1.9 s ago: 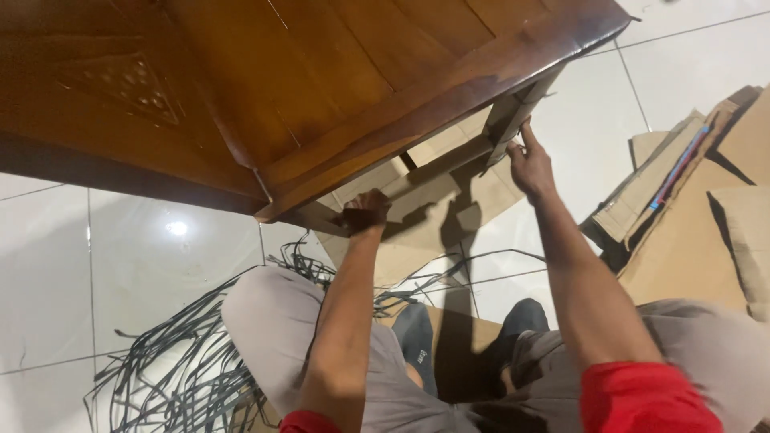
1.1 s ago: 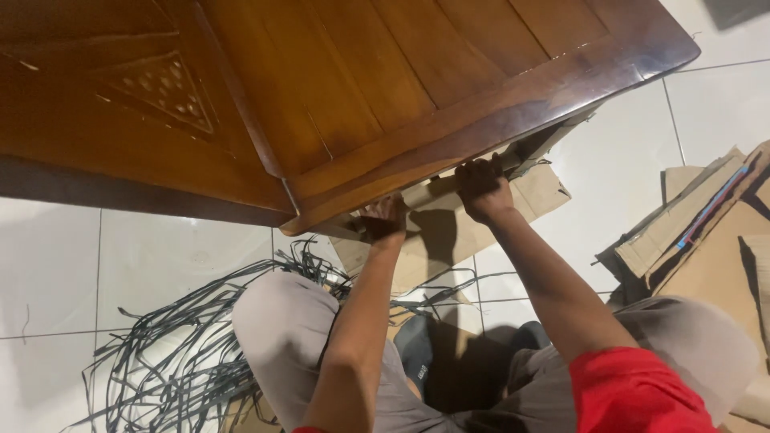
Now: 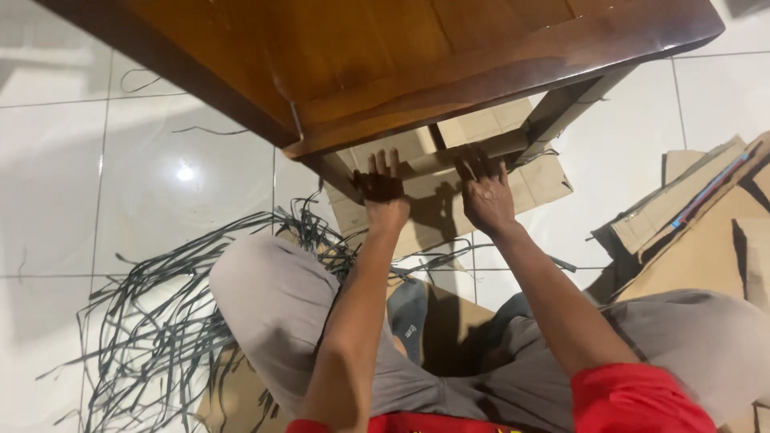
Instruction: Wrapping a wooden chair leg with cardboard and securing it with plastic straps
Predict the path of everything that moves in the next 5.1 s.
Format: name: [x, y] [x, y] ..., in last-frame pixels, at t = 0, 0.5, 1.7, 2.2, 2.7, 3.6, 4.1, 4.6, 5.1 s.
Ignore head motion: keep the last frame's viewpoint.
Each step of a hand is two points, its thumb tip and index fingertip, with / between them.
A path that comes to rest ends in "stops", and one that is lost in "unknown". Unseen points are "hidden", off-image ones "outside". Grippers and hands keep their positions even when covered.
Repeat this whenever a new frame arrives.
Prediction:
folded cardboard sleeve: [443, 160] [437, 181] stops
thin black plastic strand: hidden hidden [386, 243] [382, 233] [404, 218] [432, 210] [410, 241] hidden hidden
left hand: [404, 191]/[392, 148] [389, 236]/[382, 227] [348, 237]/[348, 230] [363, 228]/[365, 224] [375, 231]/[380, 235] [357, 202]/[357, 207] [308, 224]/[312, 226] [384, 245]/[386, 242] [371, 232]/[371, 235]
right hand: [455, 186]/[455, 169] [433, 237]/[428, 229] [414, 242]/[411, 234] [401, 241]/[397, 235] [430, 210]/[428, 205] [496, 211]/[499, 213] [474, 256]/[479, 257] [419, 286]/[420, 285] [376, 343]/[372, 336]

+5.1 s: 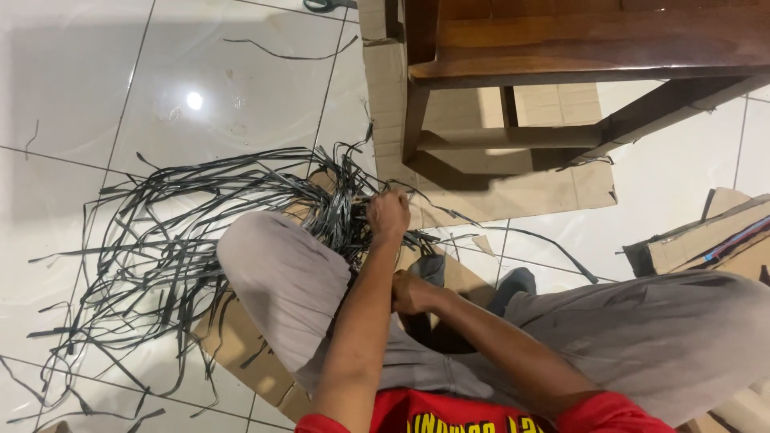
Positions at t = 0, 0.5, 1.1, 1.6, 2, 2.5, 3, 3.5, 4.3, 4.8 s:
folded cardboard sleeve: [508, 137] [508, 137] [508, 137] [508, 137] [508, 137] [522, 130] [509, 156] [495, 168] [502, 163] [513, 146]
black plastic strap: hidden [417, 239] [439, 189] [452, 179] [481, 176] [520, 204] [534, 191] [529, 192] [531, 184] [533, 179]
left hand: [405, 196]/[403, 200] [400, 214]/[397, 214] [446, 170]/[441, 173] [453, 174]/[449, 176] [469, 166]/[464, 171] [524, 160]/[544, 135] [523, 178]/[534, 161] [515, 183]/[519, 175] [541, 162]/[536, 164] [545, 154]/[534, 162]
right hand: [397, 303]/[391, 296] [423, 255]/[417, 249] [454, 192]/[441, 190] [461, 187]/[457, 174] [490, 184]/[492, 188] [537, 197]/[534, 205] [555, 167]/[552, 166] [543, 167]/[538, 164] [549, 154]/[545, 153] [546, 156]/[536, 167]

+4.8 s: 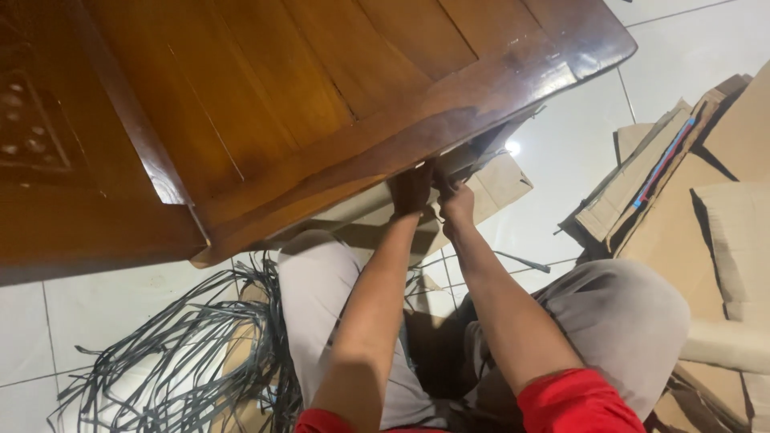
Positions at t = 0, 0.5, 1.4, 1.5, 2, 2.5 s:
folded cardboard sleeve: [387, 195] [386, 193] [382, 181] [383, 180] [388, 185] [389, 184]
black plastic strap: [438, 195] [444, 189] [439, 177] [440, 175] [451, 172] [450, 171]
left hand: [440, 164]/[435, 176] [445, 173]/[448, 171] [444, 168]/[446, 163] [446, 168]/[449, 163] [446, 170]/[451, 166] [448, 164]/[449, 159]
right hand: [437, 173]/[434, 184] [444, 179]/[443, 186] [438, 190]/[439, 182] [437, 185]/[438, 181] [453, 174]/[453, 169] [454, 175]/[453, 174]

